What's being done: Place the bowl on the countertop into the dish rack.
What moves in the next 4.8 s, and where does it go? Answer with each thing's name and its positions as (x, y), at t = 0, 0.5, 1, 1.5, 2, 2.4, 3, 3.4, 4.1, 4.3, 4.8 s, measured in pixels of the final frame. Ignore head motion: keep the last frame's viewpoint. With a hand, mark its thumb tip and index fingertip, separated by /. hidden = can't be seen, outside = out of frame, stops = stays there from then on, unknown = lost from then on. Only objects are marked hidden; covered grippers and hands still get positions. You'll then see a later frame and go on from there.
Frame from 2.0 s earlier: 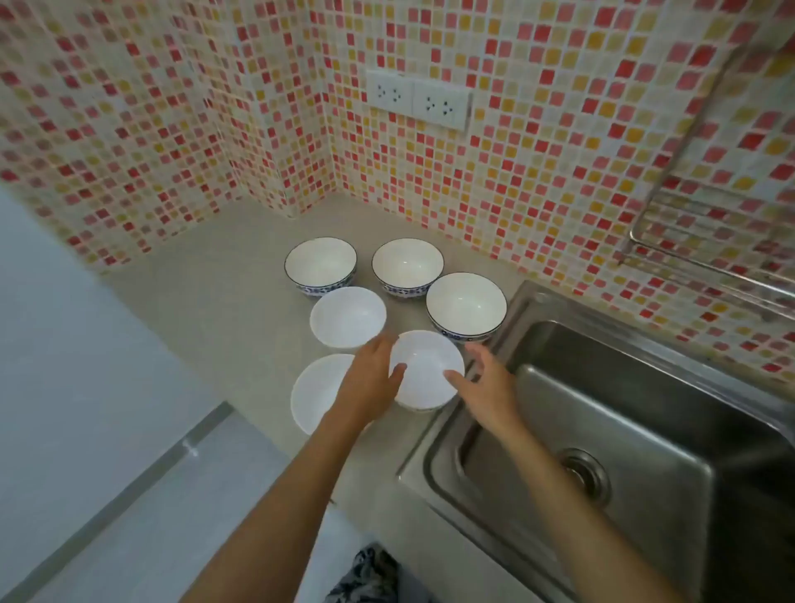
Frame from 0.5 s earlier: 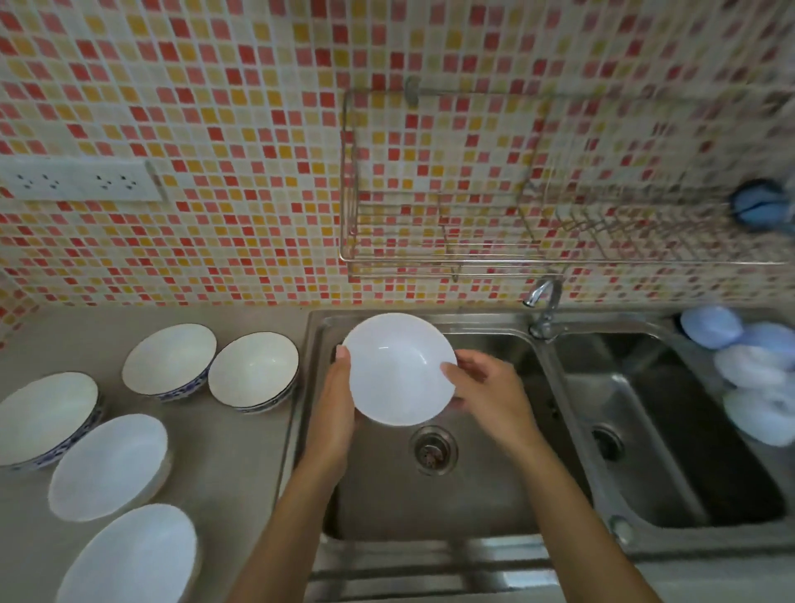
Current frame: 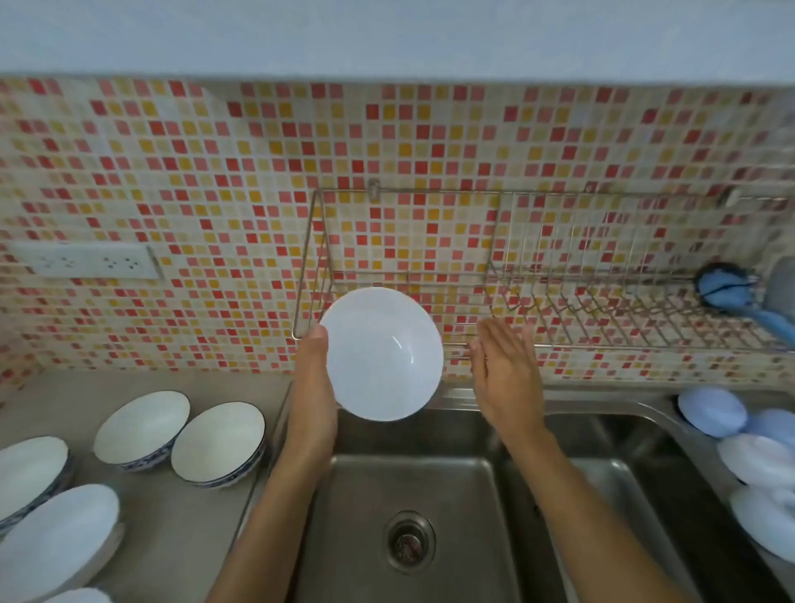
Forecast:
white bowl with cartoon print: (381, 353) (458, 266) (446, 290) (445, 295) (460, 295) stops
white bowl with cartoon print: (77, 597) (77, 597) (77, 597) (77, 597) (77, 597) (77, 597) (77, 597) outside (190, 501) (229, 442) (327, 302)
left hand: (326, 322)/(340, 311) (479, 289)/(458, 226) (455, 322)/(463, 264) (452, 286)/(443, 257) (462, 305)/(459, 271) (445, 334)/(436, 300) (56, 580)/(25, 553) outside (105, 492)/(137, 479) (148, 435)/(176, 420) (272, 274)/(278, 249)
right hand: (471, 342)/(479, 328) (481, 339)/(481, 325) (470, 347)/(475, 330) (477, 349)/(480, 322) (482, 346)/(487, 321) (486, 341)/(493, 321) (146, 565)/(176, 495) outside/(108, 593) (229, 507)/(223, 471) (286, 411)/(299, 383) (432, 329)/(439, 320)

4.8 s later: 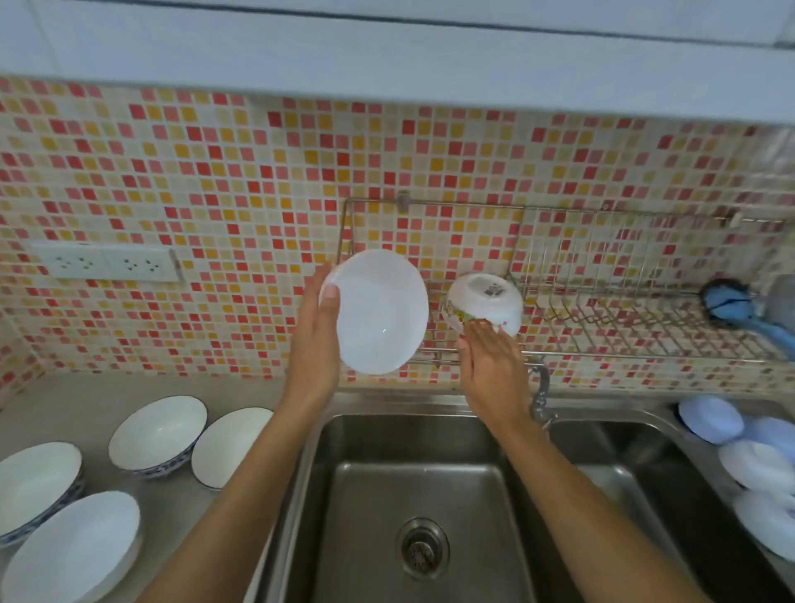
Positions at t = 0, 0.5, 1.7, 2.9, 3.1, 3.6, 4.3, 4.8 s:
white bowl with cartoon print: (376, 311) (418, 298) (410, 303) (398, 300) stops
white bowl with cartoon print: (73, 550) (73, 550) (73, 550) (73, 550) (73, 550) (73, 550) (84, 546) (125, 515)
left hand: (335, 283)/(332, 259) (433, 325)/(431, 275) (418, 313)/(420, 284) (411, 343)/(397, 305) (410, 348)/(395, 309) (334, 424)/(315, 381) (11, 577)/outside (64, 512)/(67, 520)
right hand: (467, 339)/(469, 330) (471, 335)/(471, 327) (465, 338)/(465, 332) (460, 335)/(477, 327) (462, 340)/(480, 324) (346, 430)/(374, 383) (96, 551)/(133, 497) (158, 528)/(174, 473)

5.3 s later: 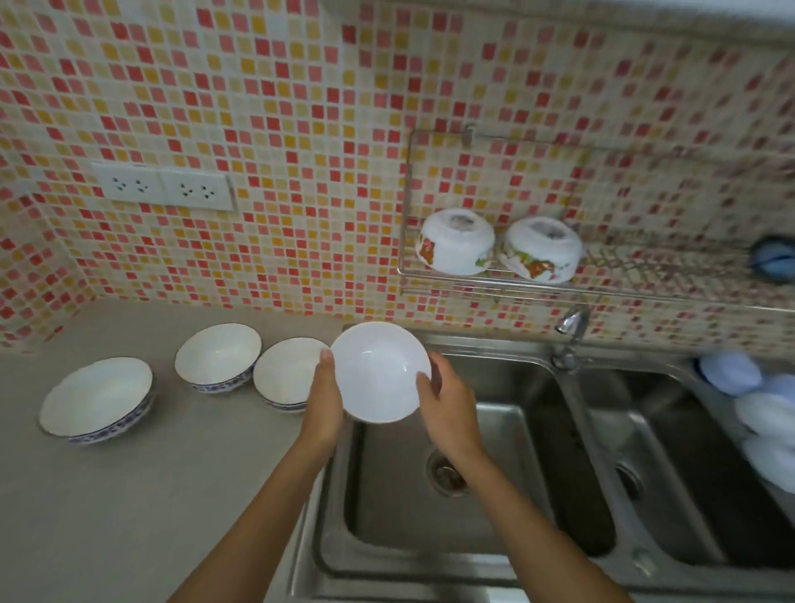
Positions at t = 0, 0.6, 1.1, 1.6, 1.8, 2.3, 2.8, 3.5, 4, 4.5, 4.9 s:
white bowl with cartoon print: (379, 372) (493, 294) (568, 216) (553, 235) (546, 244) stops
blue-patterned ceramic bowl: (291, 373) (291, 373) (291, 373) (291, 373) (291, 373) (291, 373) (291, 373) (291, 373) (299, 368) (300, 383) (335, 371)
left hand: (331, 345)/(349, 344) (466, 261)/(458, 257) (588, 235)/(579, 181) (565, 255)/(579, 205) (555, 269)/(579, 225) (541, 235)/(531, 204) (486, 239)/(476, 231) (352, 378)/(329, 350) (282, 398)/(270, 377) (273, 385)/(260, 370) (293, 352)/(303, 349)
right hand: (417, 372)/(423, 348) (573, 301)/(578, 284) (582, 297)/(578, 286) (577, 304)/(578, 279) (577, 304)/(577, 279) (577, 303)/(577, 281) (579, 304)/(580, 280) (411, 415)/(426, 370) (309, 379)/(334, 361) (332, 402)/(339, 373) (369, 388)/(379, 365)

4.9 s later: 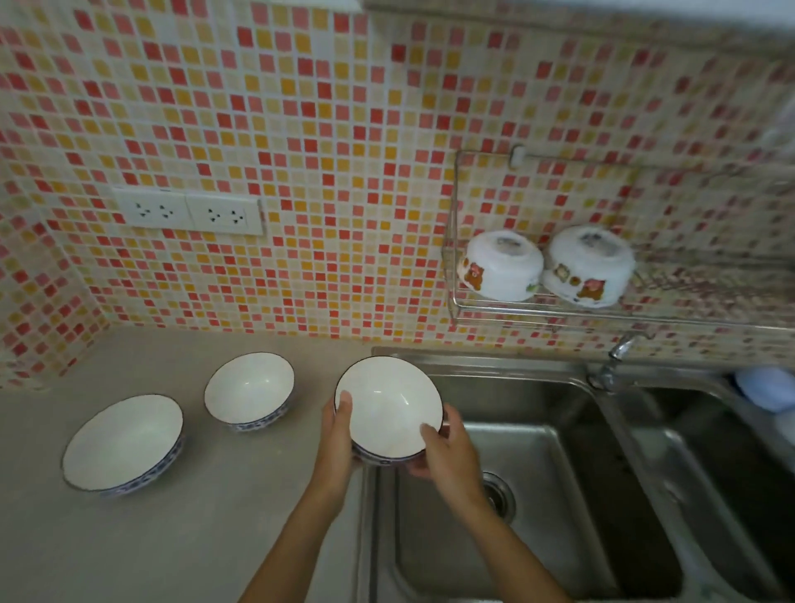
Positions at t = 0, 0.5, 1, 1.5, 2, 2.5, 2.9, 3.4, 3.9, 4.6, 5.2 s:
blue-patterned ceramic bowl: (388, 409) (485, 341) (553, 235) (549, 187) (531, 244) (523, 247) (510, 262) (508, 265) (501, 265) stops
left hand: (345, 392)/(349, 385) (428, 315)/(446, 301) (544, 183)/(513, 177) (581, 195)/(566, 151) (555, 258)/(546, 228) (552, 265)/(542, 235) (546, 291)/(547, 242) (549, 282)/(537, 247) (539, 297)/(509, 266) (528, 346)/(502, 298) (276, 415)/(231, 391)
right hand: (425, 426)/(432, 400) (604, 314)/(619, 286) (618, 320)/(614, 309) (613, 318)/(610, 305) (610, 318)/(606, 305) (610, 317)/(606, 305) (612, 318)/(608, 304) (614, 317)/(609, 305) (605, 297)/(629, 265) (582, 339)/(619, 304) (352, 434)/(369, 396)

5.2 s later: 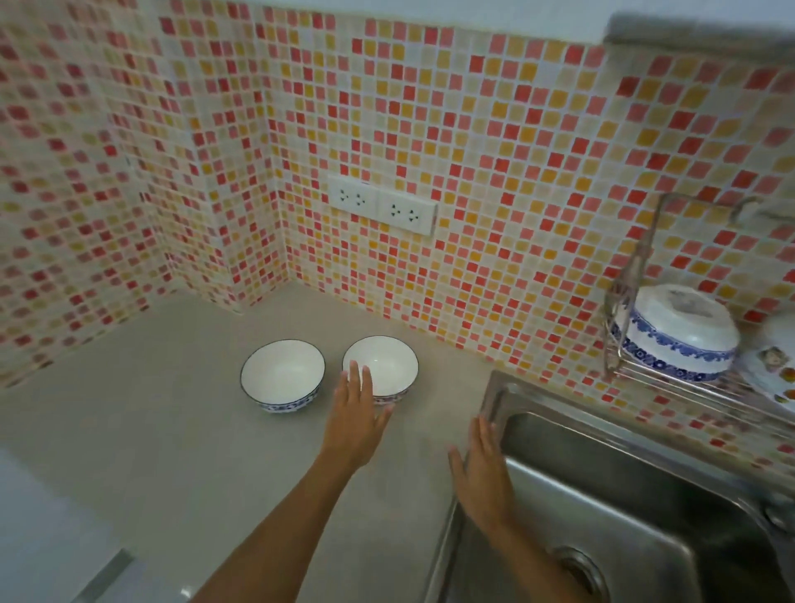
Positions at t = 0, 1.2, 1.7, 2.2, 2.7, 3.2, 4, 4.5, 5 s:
blue-patterned ceramic bowl: (380, 369) (400, 399) (499, 454) (650, 453) (715, 401) outside outside (781, 343) (781, 356)
left hand: (395, 399)/(362, 365) (374, 380)/(372, 386) (466, 431)/(470, 427) (648, 413)/(631, 400) (744, 361)/(729, 354) outside outside outside outside
right hand: (451, 445)/(476, 416) (422, 425)/(421, 414) (543, 492)/(542, 469) outside outside outside outside outside outside

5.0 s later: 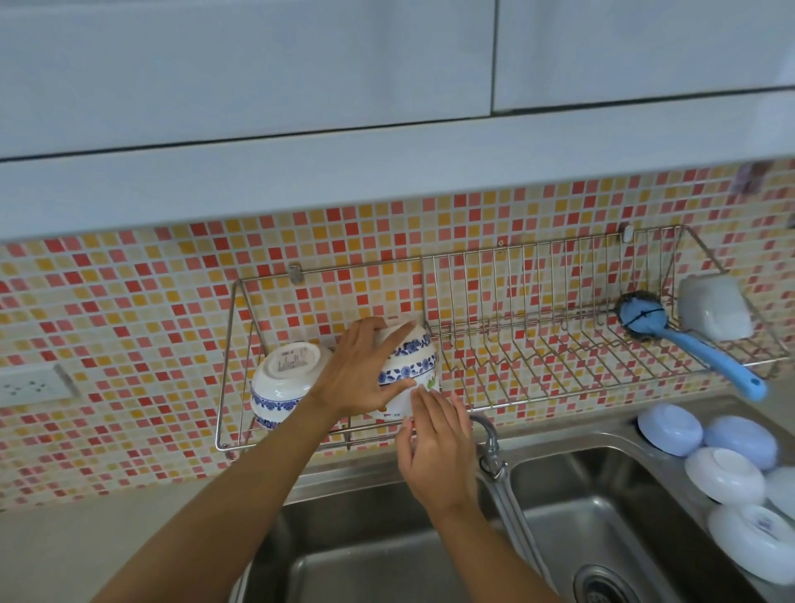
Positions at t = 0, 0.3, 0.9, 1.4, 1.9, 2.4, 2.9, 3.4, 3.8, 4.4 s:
blue-patterned ceramic bowl: outside outside outside outside outside outside outside outside (213, 575) (267, 506)
left hand: (414, 379)/(408, 322) (413, 396)/(404, 327) (390, 398)/(395, 349) (332, 474)/(325, 425) outside outside outside outside (113, 590)/(146, 566) (150, 523)/(211, 485)
right hand: (409, 419)/(414, 396) (410, 422)/(415, 402) (404, 425)/(423, 389) (363, 523)/(389, 468) outside outside outside outside outside/(238, 576) (367, 444)/(373, 407)

